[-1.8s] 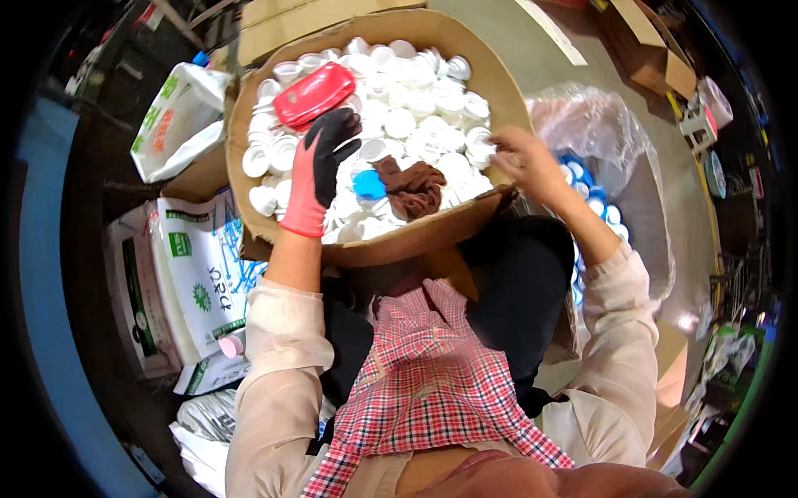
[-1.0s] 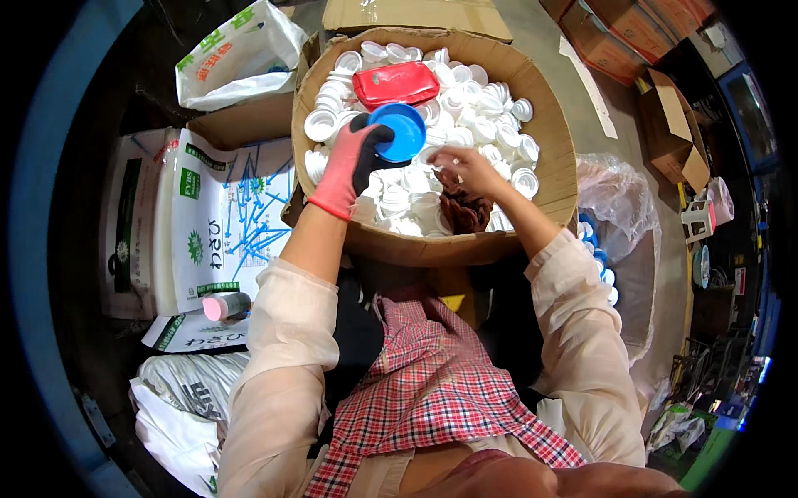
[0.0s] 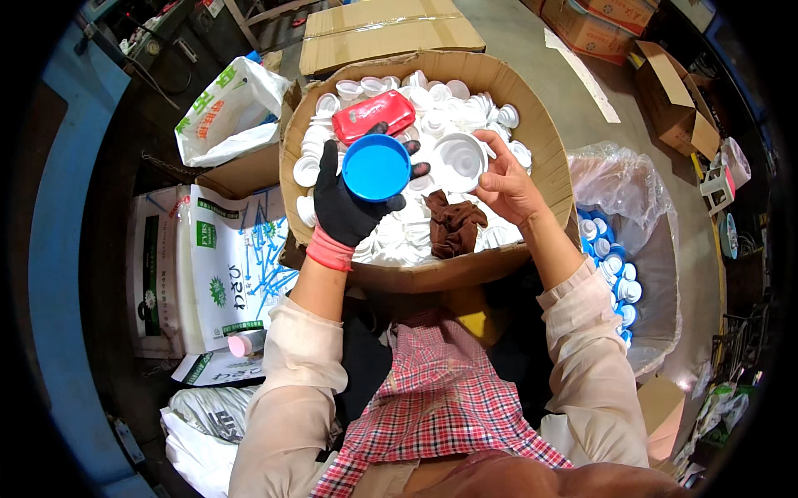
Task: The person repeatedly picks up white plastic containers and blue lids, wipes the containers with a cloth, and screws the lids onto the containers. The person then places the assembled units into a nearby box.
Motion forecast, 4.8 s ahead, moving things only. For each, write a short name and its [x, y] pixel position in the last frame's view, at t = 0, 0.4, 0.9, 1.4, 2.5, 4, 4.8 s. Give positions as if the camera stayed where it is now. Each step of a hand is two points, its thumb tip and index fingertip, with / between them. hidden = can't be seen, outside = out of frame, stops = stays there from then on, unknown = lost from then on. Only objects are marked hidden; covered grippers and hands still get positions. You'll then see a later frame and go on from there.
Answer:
blue plastic lid: [377, 167] [399, 177] [396, 178] [410, 188] [430, 173] [420, 196] [601, 329]
white ribbed plastic container: [458, 162] [448, 177] [455, 172] [423, 190] [431, 178] [421, 199] [602, 329]
left hand: [325, 141]/[385, 124] [363, 161]/[405, 137] [348, 147]/[407, 140] [389, 161]/[429, 156] [415, 180]/[421, 163] [400, 176]/[431, 171] [443, 201]/[446, 205]
right hand: [477, 181]/[467, 133] [457, 175]/[443, 160] [453, 206]/[457, 142] [438, 217]/[422, 169] [442, 195]/[443, 152] [431, 228]/[425, 167] [594, 336]/[607, 314]

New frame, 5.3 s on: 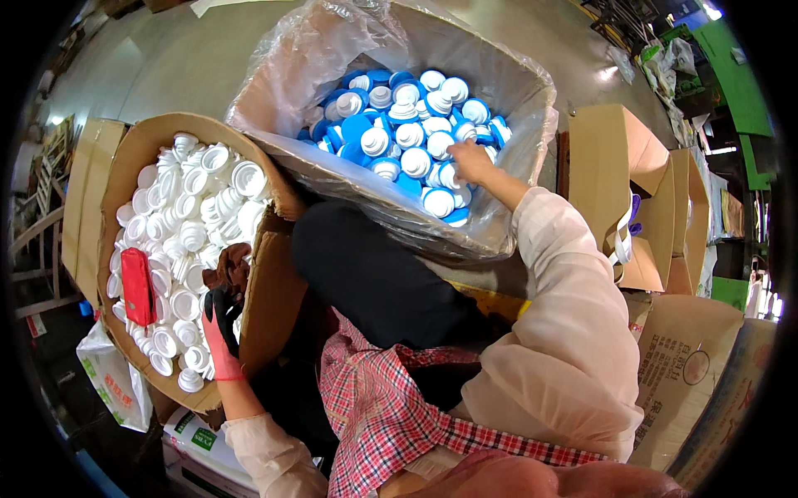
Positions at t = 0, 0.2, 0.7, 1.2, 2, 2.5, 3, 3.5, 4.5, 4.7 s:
left hand: [216, 294]/[226, 288] [203, 293]/[213, 283] [189, 303]/[184, 292] [201, 298]/[191, 287] [191, 299]/[196, 288] [189, 286]/[199, 278] [194, 290]/[198, 279] [200, 268]/[198, 263] [224, 290]/[219, 283] [221, 297]/[217, 288]
right hand: [459, 176]/[451, 155] [449, 144]/[448, 133] [247, 343]/[233, 333] [236, 319]/[230, 309] [222, 321]/[222, 316] [222, 313]/[224, 304] [226, 319]/[227, 307] [248, 448]/[250, 432] unknown

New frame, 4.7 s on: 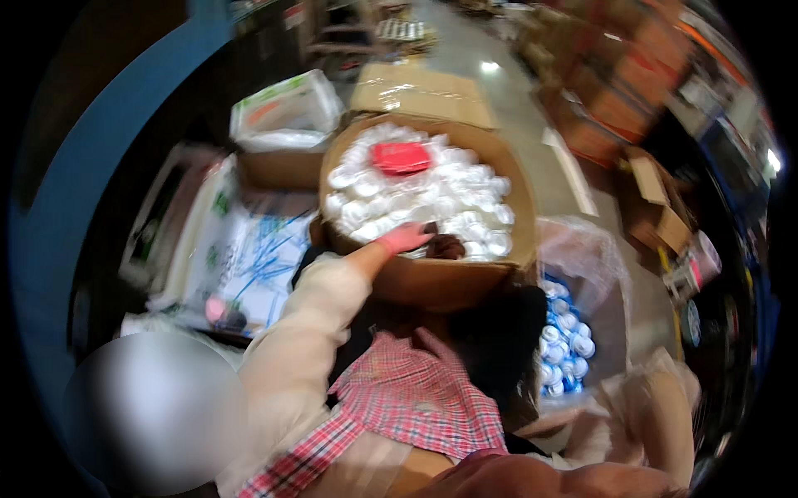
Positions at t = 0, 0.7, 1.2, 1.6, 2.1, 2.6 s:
bunch of thin blue plastic sticks: [271, 258] [271, 258] [271, 258] [271, 258] [266, 253] [262, 241]
left hand: [432, 237]/[428, 233] [276, 262]/[272, 264] [297, 299]/[292, 304] [291, 305]/[277, 306] [310, 293]/[286, 281] [279, 269]/[268, 251]
right hand: outside [439, 252]/[438, 246] [433, 252]/[433, 251] [436, 251]/[437, 252] [448, 254]/[447, 256] [450, 256]/[453, 262]

